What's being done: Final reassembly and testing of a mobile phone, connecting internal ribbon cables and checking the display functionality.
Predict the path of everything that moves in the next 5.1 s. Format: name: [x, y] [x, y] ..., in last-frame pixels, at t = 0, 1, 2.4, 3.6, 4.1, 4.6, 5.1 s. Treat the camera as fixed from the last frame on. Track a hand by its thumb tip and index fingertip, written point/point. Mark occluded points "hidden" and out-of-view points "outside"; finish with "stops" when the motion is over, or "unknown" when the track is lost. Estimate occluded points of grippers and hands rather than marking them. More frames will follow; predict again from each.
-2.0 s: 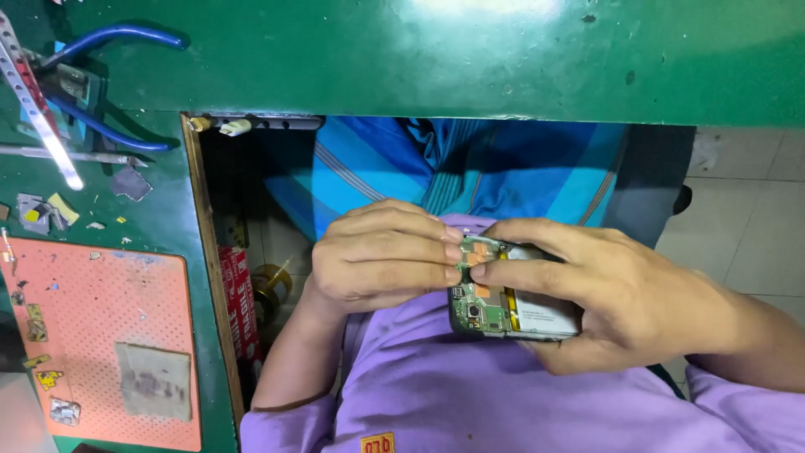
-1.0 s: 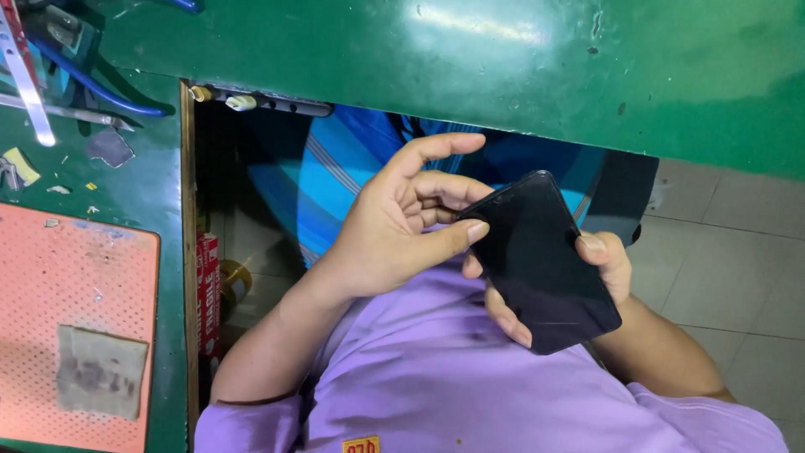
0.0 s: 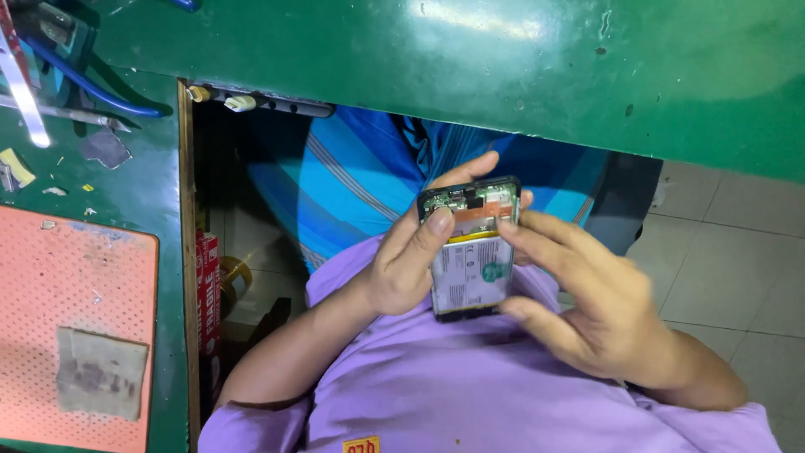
opened smartphone with exposed battery: [470, 249] [494, 239] [513, 59] hidden [511, 12] [526, 1] [525, 4]
perforated metal tweezers: [16, 82] [16, 82] [16, 82] [24, 50] outside [794, 42] [770, 54]
tiny black camera holder: [473, 198] hidden hidden hidden hidden [603, 43] [603, 43]
left hand: [447, 215]/[491, 160] [496, 264]/[505, 177] [562, 52]/outside [485, 43]/[493, 1] [564, 51]/outside [581, 22]/outside [580, 6]/outside
right hand: [509, 305]/[512, 233] [509, 245]/[518, 225] [666, 39]/[668, 39] outside outside [714, 63]/[725, 32] [666, 51]/[679, 32]

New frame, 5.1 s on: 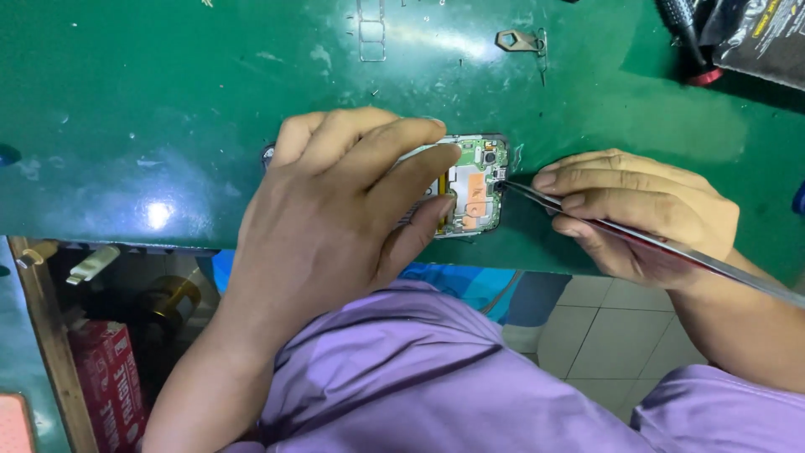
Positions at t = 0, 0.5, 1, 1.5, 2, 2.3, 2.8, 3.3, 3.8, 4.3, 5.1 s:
opened smartphone with exposed battery: [396, 186] [390, 206] [412, 225] [416, 217] [413, 215] [407, 218] [397, 217] [394, 216] [406, 226] [436, 245] [451, 219]
perforated metal tweezers: [654, 243] [657, 249] [692, 234] [692, 238] [682, 241] [680, 243] [668, 266] [675, 244] [720, 187] [796, 278] outside
tiny black camera holder: [499, 186] [499, 186] [499, 186] [499, 186] [499, 186] [499, 186] [499, 186] [502, 188] [507, 190] [534, 211] [569, 128]
left hand: [455, 197]/[452, 160] [454, 204]/[448, 163] [452, 208]/[461, 162] [453, 200]/[459, 168] [456, 198]/[460, 166] [456, 198]/[456, 169] [451, 199]/[452, 166] [456, 198]/[453, 166] [462, 207]/[469, 171] [565, 237]/[582, 159] [470, 259]/[486, 144]
right hand: [556, 223]/[569, 204] [551, 220]/[561, 208] [564, 213]/[570, 203] [558, 221]/[563, 200] [553, 217]/[563, 204] [558, 217]/[566, 206] [551, 226]/[567, 214] [556, 215]/[564, 203] [606, 195]/[609, 184] [620, 246]/[628, 229] [648, 153]/[658, 128]

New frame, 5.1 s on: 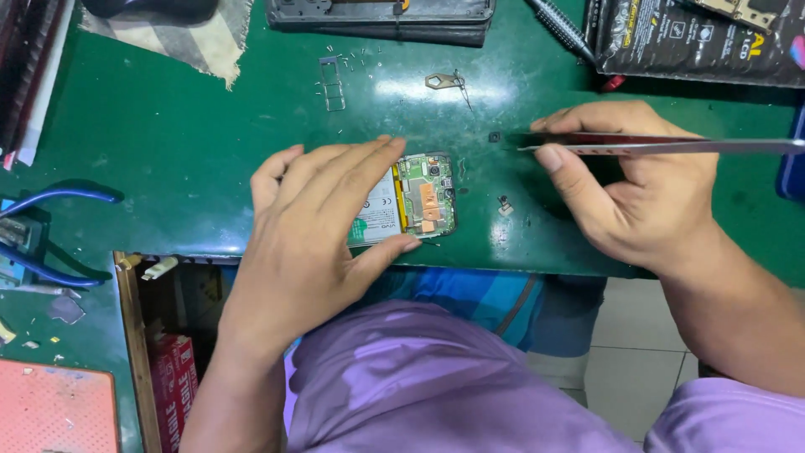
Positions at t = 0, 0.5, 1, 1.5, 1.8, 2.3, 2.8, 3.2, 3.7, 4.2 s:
opened smartphone with exposed battery: [371, 203] [358, 203] [363, 199] [338, 209] stops
perforated metal tweezers: [664, 146] [593, 122] [570, 106] [565, 113] [562, 115] [557, 111] stops
tiny black camera holder: [494, 136] [494, 136] [494, 136] [494, 136] [511, 142] [544, 154] [549, 164] stops
left hand: [418, 247]/[401, 150] [382, 262]/[380, 156] [378, 259]/[381, 154] [419, 242]/[413, 152] [473, 126]/[478, 155] [537, 151]/[549, 154] [536, 161]/[554, 166] [534, 165]/[553, 167] stops
right hand: [548, 146]/[556, 125] [588, 129]/[585, 120] [579, 126]/[588, 106] [567, 128]/[586, 112] [555, 121]/[573, 114] [540, 182]/[564, 142] [567, 176]/[567, 154] stops

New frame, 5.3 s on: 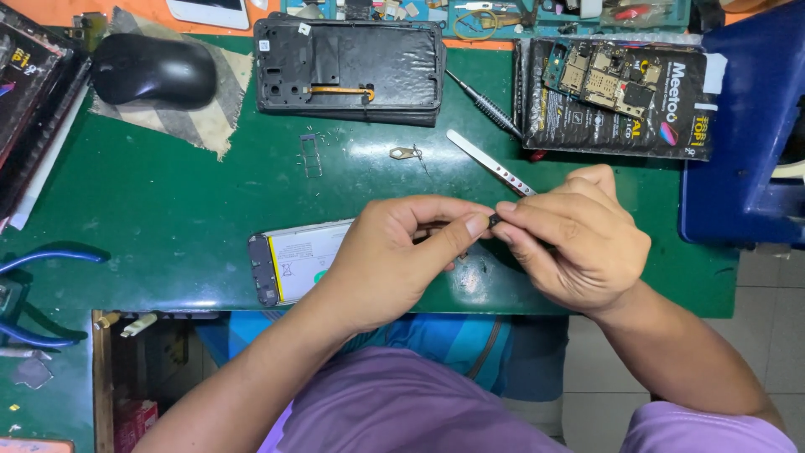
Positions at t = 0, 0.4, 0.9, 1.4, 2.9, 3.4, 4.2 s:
opened smartphone with exposed battery: [318, 257] [318, 257] [318, 257] [328, 262] [359, 404] [348, 436] [349, 436]
tiny black camera holder: [494, 220] [494, 220] hidden hidden hidden [390, 319] [415, 288]
left hand: [481, 222]/[492, 221] [477, 222]/[493, 215] [342, 307]/[323, 227] [345, 305]/[333, 217] [367, 403]/[365, 345] [350, 422]/[367, 338] [346, 412]/[374, 334]
right hand: [498, 226]/[503, 213] [497, 226]/[506, 221] [496, 215]/[517, 218] [488, 210]/[506, 217] [381, 344]/[382, 339] [395, 331]/[400, 320] [421, 296]/[420, 287]

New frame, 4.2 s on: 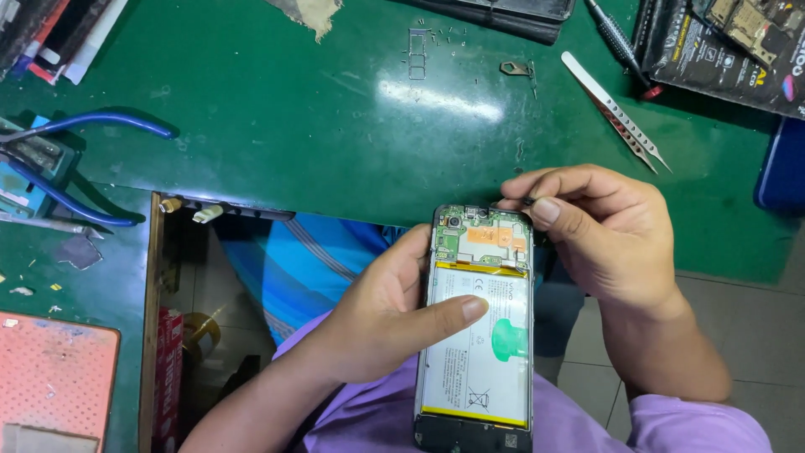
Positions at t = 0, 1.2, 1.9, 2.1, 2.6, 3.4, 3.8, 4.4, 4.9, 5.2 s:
opened smartphone with exposed battery: [477, 330] [480, 339] [476, 341] [473, 339] [474, 337] [472, 334] [470, 334] [469, 310] stops
tiny black camera holder: [528, 201] [558, 199] [573, 192] [571, 189] [573, 190] [573, 209] [572, 206] [550, 229] [506, 239] [498, 243]
left hand: [478, 305]/[486, 241] [487, 337]/[492, 271] [480, 338]/[486, 265] [478, 334]/[484, 257] [480, 335]/[485, 259] [474, 325]/[478, 253] [471, 319]/[481, 251] [475, 315]/[473, 263] [474, 316]/[477, 250] [475, 320]/[477, 250]
right hand: [538, 208]/[536, 200] [569, 204]/[551, 197] [581, 197]/[576, 198] [583, 196]/[579, 192] [581, 196]/[578, 192] [575, 227]/[583, 207] [574, 223]/[582, 206] [547, 238]/[575, 225] [515, 244]/[517, 238] [502, 253]/[509, 245]

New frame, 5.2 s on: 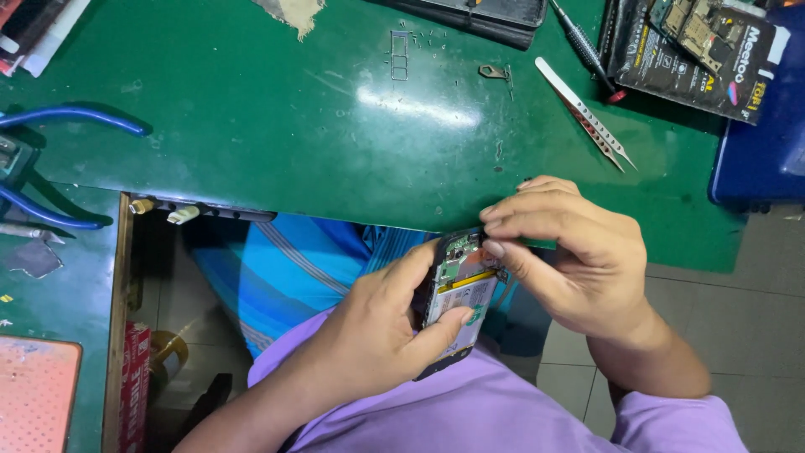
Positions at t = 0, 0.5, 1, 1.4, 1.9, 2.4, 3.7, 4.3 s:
opened smartphone with exposed battery: [455, 302] [455, 304] [459, 310] [459, 327] [450, 309] [443, 321] [446, 343] [436, 268]
tiny black camera holder: [483, 235] [479, 233] [474, 230] [476, 234] [458, 231] [444, 252] [451, 278] [427, 190]
small camera module with connector: [529, 182] [529, 182] [529, 182] [529, 182] [529, 182] [524, 181] [513, 201] hidden
left hand: [462, 313]/[461, 244] [459, 317]/[466, 247] [467, 314]/[469, 257] [463, 328]/[468, 268] [452, 312]/[449, 264] [445, 323]/[432, 269] [452, 351]/[445, 257] [435, 262]/[435, 248]
right hand: [486, 245]/[493, 237] [492, 248]/[495, 216] [492, 311]/[476, 241] [536, 336]/[520, 257] [575, 231]/[587, 245] [533, 185]/[533, 184] [518, 206]/[523, 191] [519, 209]/[520, 209]

